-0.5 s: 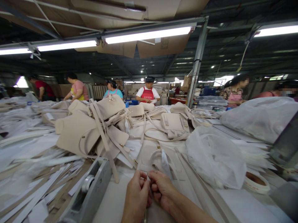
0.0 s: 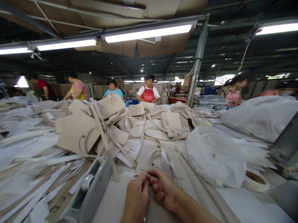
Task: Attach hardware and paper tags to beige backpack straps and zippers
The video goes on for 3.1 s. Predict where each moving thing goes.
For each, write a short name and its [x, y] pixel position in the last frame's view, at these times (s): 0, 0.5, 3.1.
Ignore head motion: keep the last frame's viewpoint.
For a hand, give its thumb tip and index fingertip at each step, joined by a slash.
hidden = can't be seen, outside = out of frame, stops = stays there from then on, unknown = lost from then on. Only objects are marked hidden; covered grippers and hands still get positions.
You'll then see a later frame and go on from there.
beige backpack: [154, 186] [154, 186] [156, 132]
left hand: [148, 179]/[153, 185] [148, 177]/[146, 177] [126, 114]/[123, 110]
right hand: [154, 169]/[150, 173] [147, 175]/[146, 170] [181, 110]/[175, 113]

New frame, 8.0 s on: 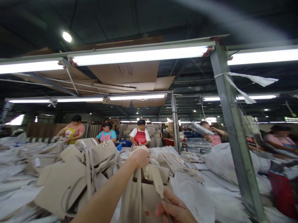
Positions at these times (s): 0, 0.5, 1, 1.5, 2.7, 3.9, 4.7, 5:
beige backpack: [145, 195] [142, 196] outside stops
beige leather hang tag with gold ring: [158, 184] [162, 198] [172, 200] hidden [150, 190] [147, 188] stops
left hand: [151, 159]/[149, 161] [151, 162]/[148, 161] [149, 164]/[148, 165] [146, 167]/[148, 164] [146, 182]/[148, 184] [149, 199]/[150, 194] [151, 204]/[149, 195] [153, 205]/[148, 194]
right hand: [159, 198]/[152, 194] [156, 177]/[151, 174] [150, 178]/[151, 183] unknown

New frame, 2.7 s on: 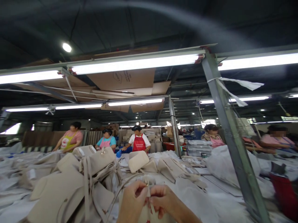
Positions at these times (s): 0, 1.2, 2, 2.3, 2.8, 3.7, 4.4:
beige leather hang tag with gold ring: [150, 199] [146, 197] [145, 195] [145, 196] [146, 199] outside outside
left hand: [145, 191]/[147, 193] [148, 209]/[150, 204] [151, 214]/[149, 205] [152, 215]/[148, 204] [146, 202]/[140, 200] [147, 202]/[146, 210] [148, 193]/[150, 196]
right hand: [149, 202]/[148, 204] [150, 208]/[146, 195] [146, 207]/[150, 202] [147, 209]/[153, 204] [148, 214]/[154, 217] unknown

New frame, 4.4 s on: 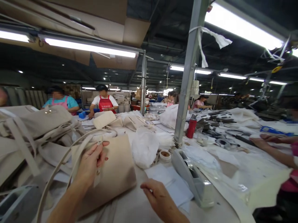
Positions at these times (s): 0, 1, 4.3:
beige leather hang tag with gold ring: [98, 172] [100, 170] [99, 181]
white tissue paper sheet: [161, 177] [161, 177] [121, 171]
left hand: [106, 144]/[109, 145] [103, 161]/[108, 161] [99, 166]/[95, 171]
right hand: [144, 189]/[139, 190] [162, 157]/[163, 154] [120, 164]/[117, 172]

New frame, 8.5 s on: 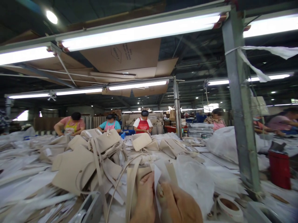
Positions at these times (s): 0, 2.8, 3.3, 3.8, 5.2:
white tissue paper sheet: [161, 180] [166, 185] [167, 184] [165, 184] [160, 189]

